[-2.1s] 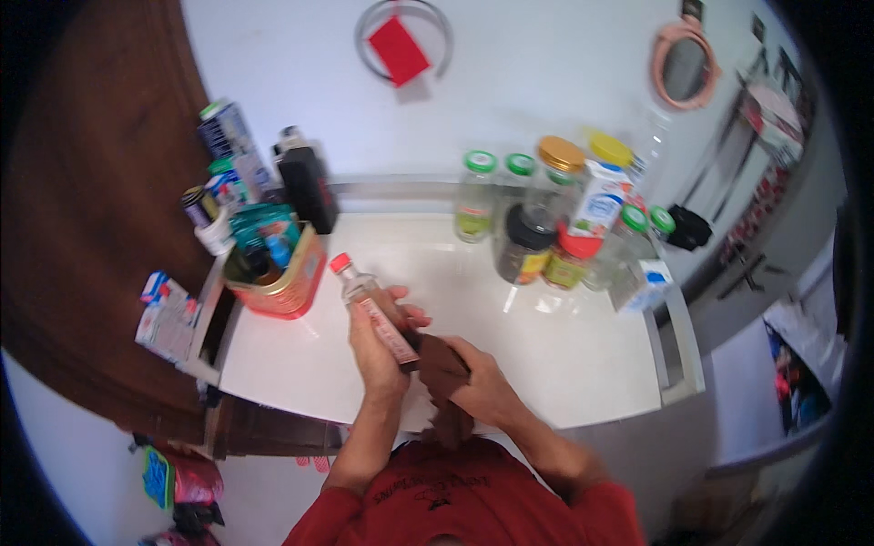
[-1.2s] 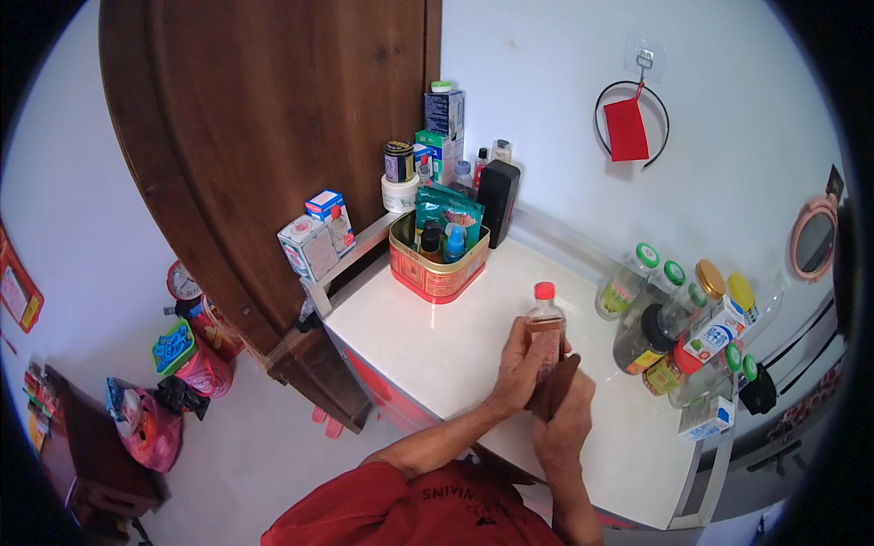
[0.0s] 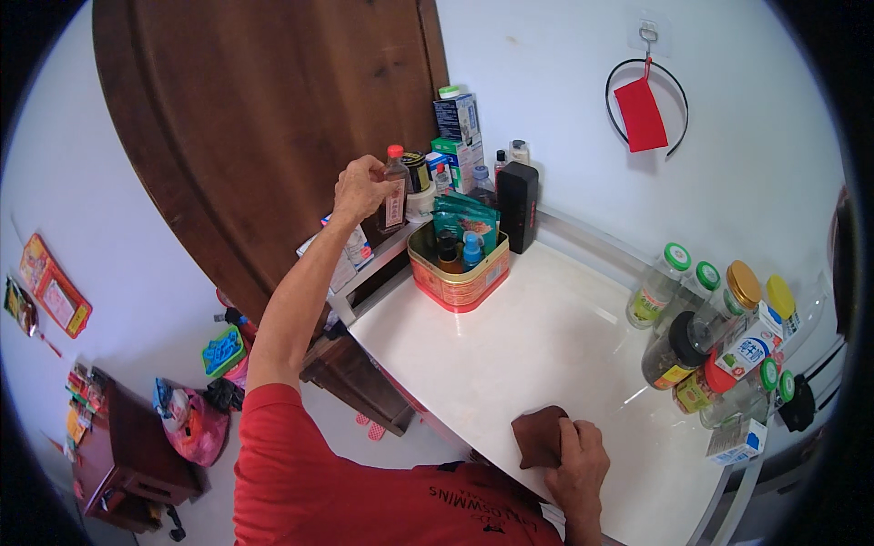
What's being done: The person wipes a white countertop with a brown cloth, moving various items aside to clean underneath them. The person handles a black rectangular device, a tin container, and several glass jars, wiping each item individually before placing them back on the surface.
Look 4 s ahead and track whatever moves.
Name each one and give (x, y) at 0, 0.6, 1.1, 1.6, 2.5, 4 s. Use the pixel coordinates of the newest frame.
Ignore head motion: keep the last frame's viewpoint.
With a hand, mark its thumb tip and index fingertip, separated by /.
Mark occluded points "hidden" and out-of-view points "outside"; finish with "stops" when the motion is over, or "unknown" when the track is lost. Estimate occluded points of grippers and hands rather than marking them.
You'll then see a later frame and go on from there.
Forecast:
left hand: (394, 186)/(380, 177) (390, 191)/(371, 184) (387, 188)/(365, 178) (379, 185)/(356, 167) (383, 162)/(373, 155) (393, 160)/(373, 158)

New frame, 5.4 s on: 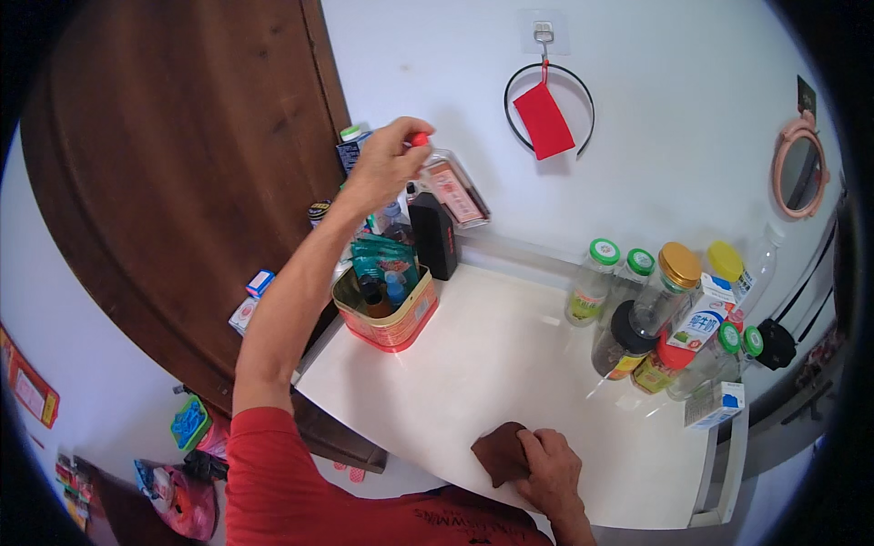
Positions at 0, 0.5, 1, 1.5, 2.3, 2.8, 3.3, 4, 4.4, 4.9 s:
brown cloth: (501, 453) (500, 454) (501, 455) (500, 453) (495, 447) (527, 447) (566, 401) (518, 421) (552, 401) (487, 416)
clear jar with gold lid: (662, 291) (662, 291) (662, 291) (662, 291) (660, 295) (616, 301) (546, 417) (529, 401) (520, 392) (471, 383)
left hand: (431, 149)/(432, 137) (462, 161)/(467, 153) (451, 170)/(452, 157) (454, 166)/(448, 145) (639, 311)/(622, 261) (623, 321)/(597, 273) (568, 424)/(565, 372) (543, 418)/(539, 381) (532, 420)/(516, 364) (454, 391)/(505, 360)
right hand: (524, 470)/(521, 436) (520, 475)/(520, 437) (520, 475)/(521, 436) (518, 477)/(521, 438) (501, 470)/(509, 437) (543, 454)/(539, 436) (559, 415)/(552, 383) (525, 428)/(523, 408) (568, 364)/(576, 324) (485, 431)/(510, 394)

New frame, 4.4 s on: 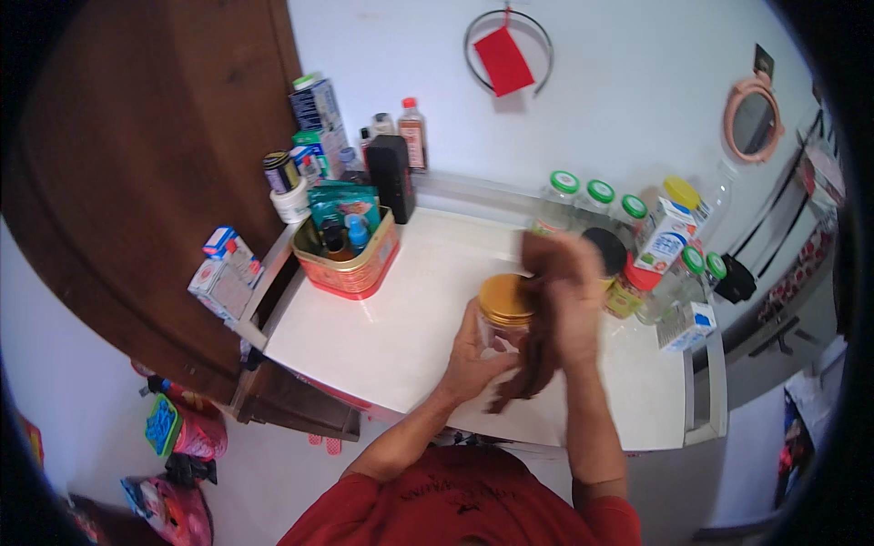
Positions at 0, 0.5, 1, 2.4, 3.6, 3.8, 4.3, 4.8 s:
brown cloth: (539, 321) (478, 344) (492, 359) (522, 359) (522, 333) (524, 334) (513, 352) (507, 360)
clear jar with gold lid: (505, 317) (456, 309) (454, 327) (489, 332) (501, 349) (508, 346) (473, 312) (455, 327)
left hand: (517, 348)/(492, 295) (441, 321)/(481, 291) (450, 340)/(450, 292) (496, 352)/(482, 300) (516, 356)/(504, 314) (521, 357)/(504, 317) (482, 326)/(464, 285) (444, 329)/(448, 295)
right hand: (550, 282)/(553, 244) (476, 362)/(498, 317) (502, 301)/(468, 306) (536, 337)/(525, 316) (517, 345)/(515, 313) (529, 319)/(522, 293) (493, 336)/(515, 289) (479, 351)/(492, 311)

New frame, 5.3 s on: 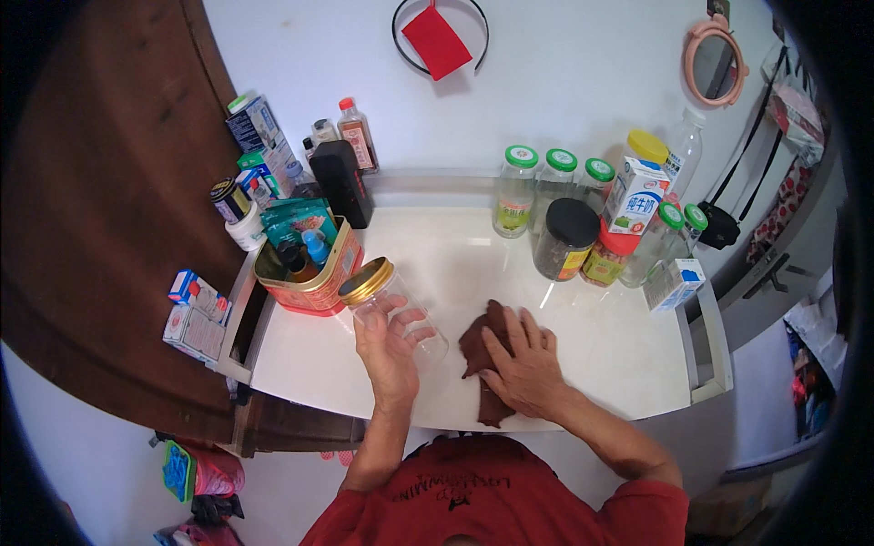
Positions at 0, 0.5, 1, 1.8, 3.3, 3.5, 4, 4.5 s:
brown cloth: (489, 355) (442, 241) (445, 248) (465, 330) (650, 360) (581, 380) (485, 367) (525, 333)
clear jar with gold lid: (392, 313) (409, 330) (405, 329) (382, 324) (376, 333) (400, 328) (384, 211) (386, 197)
left hand: (371, 312)/(378, 291) (377, 329)/(402, 311) (376, 326)/(400, 311) (368, 318)/(367, 302) (387, 334)/(376, 317) (420, 352)/(395, 314) (409, 217)/(362, 201) (405, 217)/(365, 199)
right hand: (485, 373)/(488, 329) (442, 241)/(454, 217) (441, 254)/(450, 228) (455, 351)/(461, 317) (639, 366)/(656, 343) (565, 396)/(584, 361) (478, 402)/(476, 361) (508, 356)/(514, 316)

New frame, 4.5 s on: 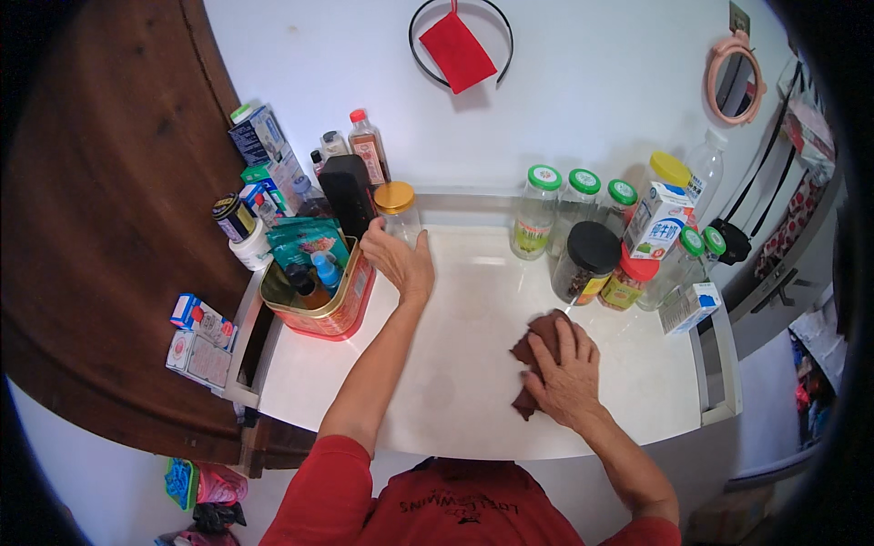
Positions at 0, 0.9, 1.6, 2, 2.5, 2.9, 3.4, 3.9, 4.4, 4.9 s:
brown cloth: (541, 358) (446, 245) (448, 363) (461, 279) (581, 358) (528, 361) (502, 283) (485, 244) (547, 360) (499, 314)
green-lidded glass jar with green label: (535, 213) (535, 213) (535, 213) (535, 213) (535, 213) (529, 212) (473, 212) (420, 288) (397, 280) (405, 279)
left hand: (418, 235)/(377, 217) (406, 404)/(393, 362) (395, 408)/(383, 377) (390, 408)/(384, 379) (474, 334)/(454, 285) (531, 240)/(504, 210) (493, 242)/(461, 218) (446, 318)/(409, 278) (426, 306)/(389, 272) (435, 310)/(378, 277)
right hand: (523, 380)/(531, 341) (438, 250)/(443, 233) (452, 384)/(443, 351) (450, 293)/(459, 266) (566, 376)/(579, 339) (511, 391)/(519, 351) (484, 297)/(499, 261) (466, 253)/(474, 236) (533, 389)/(535, 350) (476, 341)/(481, 304)

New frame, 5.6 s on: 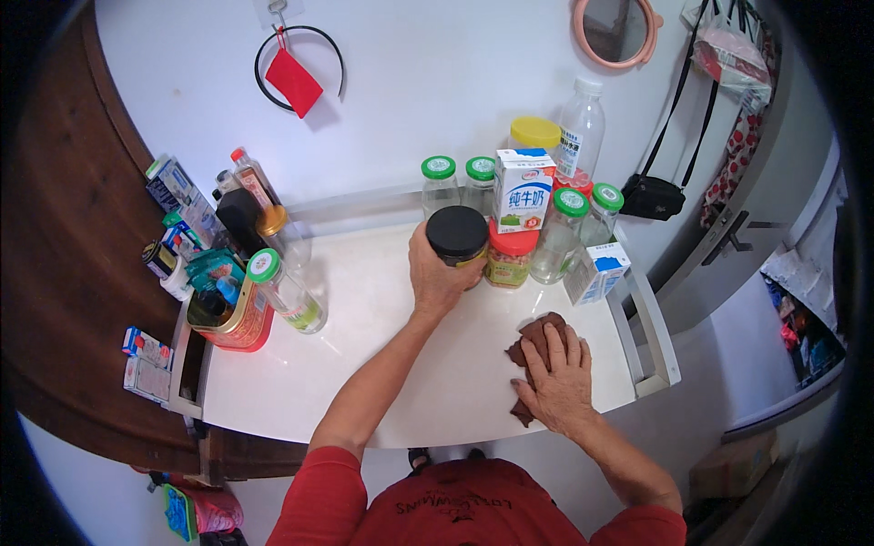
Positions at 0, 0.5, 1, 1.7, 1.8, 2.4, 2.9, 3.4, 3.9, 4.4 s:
brown cloth: (537, 358) (446, 298) (419, 272) (416, 284) (415, 285) (429, 303) stops
dark jar with black lid: (457, 246) (376, 292) (368, 306) (365, 299) (365, 300) (369, 354) stops
clear glass jar with green lid: (440, 192) (440, 192) (440, 192) (440, 192) (440, 192) (368, 240) (411, 225) (522, 265) (539, 266) (533, 270)
left hand: (480, 262)/(433, 223) (402, 308)/(346, 268) (396, 326)/(343, 283) (389, 315)/(348, 272) (389, 318)/(348, 275) (401, 382)/(345, 325) (407, 383)/(359, 323) stops
right hand: (516, 385)/(528, 344) (425, 322)/(442, 284) (407, 294)/(406, 270) (410, 300)/(404, 284) (411, 300)/(404, 282) (367, 247)/(350, 234) (409, 245)/(417, 196) (502, 274)/(539, 248) (522, 278)/(559, 245) (452, 340)/(447, 306)

